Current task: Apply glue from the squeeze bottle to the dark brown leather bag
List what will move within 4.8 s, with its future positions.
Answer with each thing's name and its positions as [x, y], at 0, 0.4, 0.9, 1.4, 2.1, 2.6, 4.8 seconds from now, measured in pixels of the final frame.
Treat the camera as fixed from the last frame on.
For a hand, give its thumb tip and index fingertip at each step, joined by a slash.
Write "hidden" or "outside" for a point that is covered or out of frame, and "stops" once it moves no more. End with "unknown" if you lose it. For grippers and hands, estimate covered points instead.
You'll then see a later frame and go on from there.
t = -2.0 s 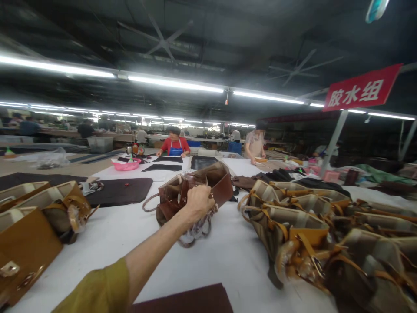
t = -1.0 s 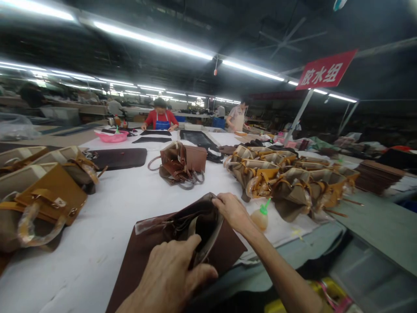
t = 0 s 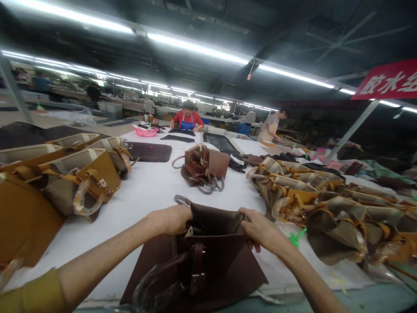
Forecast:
dark brown leather handbag: [212, 254] [202, 257] [197, 253] [200, 256] [198, 249] [206, 242] hidden
right hand: [247, 226]/[238, 227] [223, 230]/[217, 219] [196, 232]/[200, 239] [180, 239]/[181, 237] [216, 217]/[212, 220] [242, 218]/[248, 229] [295, 265]/[295, 268]

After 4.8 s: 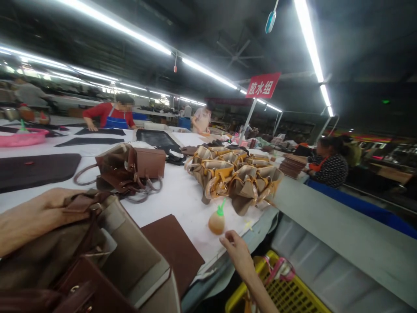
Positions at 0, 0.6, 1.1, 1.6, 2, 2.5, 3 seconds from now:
glue squeeze bottle with green nozzle: [217, 222] [220, 221] [216, 225] [215, 262] [162, 256] [149, 260] [149, 240]
right hand: [220, 236]/[222, 237] [217, 228]/[219, 220] [226, 225]/[219, 219] [233, 243]/[211, 244] [194, 226]/[168, 237] [186, 227]/[161, 237] [176, 215]/[150, 231]

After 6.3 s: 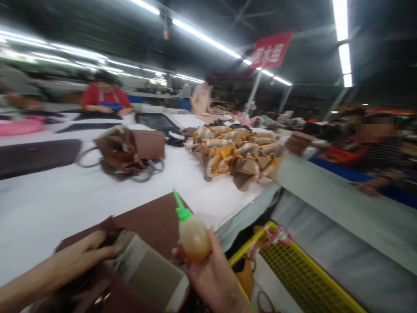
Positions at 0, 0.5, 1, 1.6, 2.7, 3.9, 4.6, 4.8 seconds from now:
dark brown leather handbag: hidden outside outside [78, 309] outside outside stops
glue squeeze bottle with green nozzle: [194, 237] [209, 211] [201, 207] [195, 215] [199, 204] [196, 211] [196, 220] [196, 211]
right hand: [213, 229]/[187, 234] [210, 217]/[210, 194] [207, 202]/[201, 201] [204, 205]/[194, 204] [200, 209]/[201, 188] [194, 217]/[200, 193] [196, 224]/[199, 200] [195, 218]/[200, 194]

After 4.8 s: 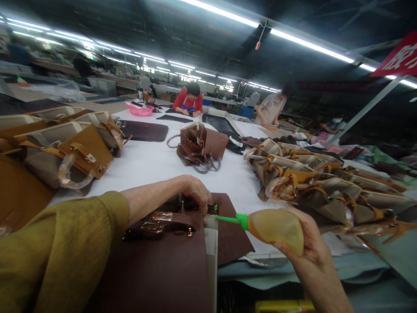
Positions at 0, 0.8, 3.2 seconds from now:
right hand: [272, 235]/[281, 213] [274, 241]/[282, 220] [270, 227]/[276, 211]

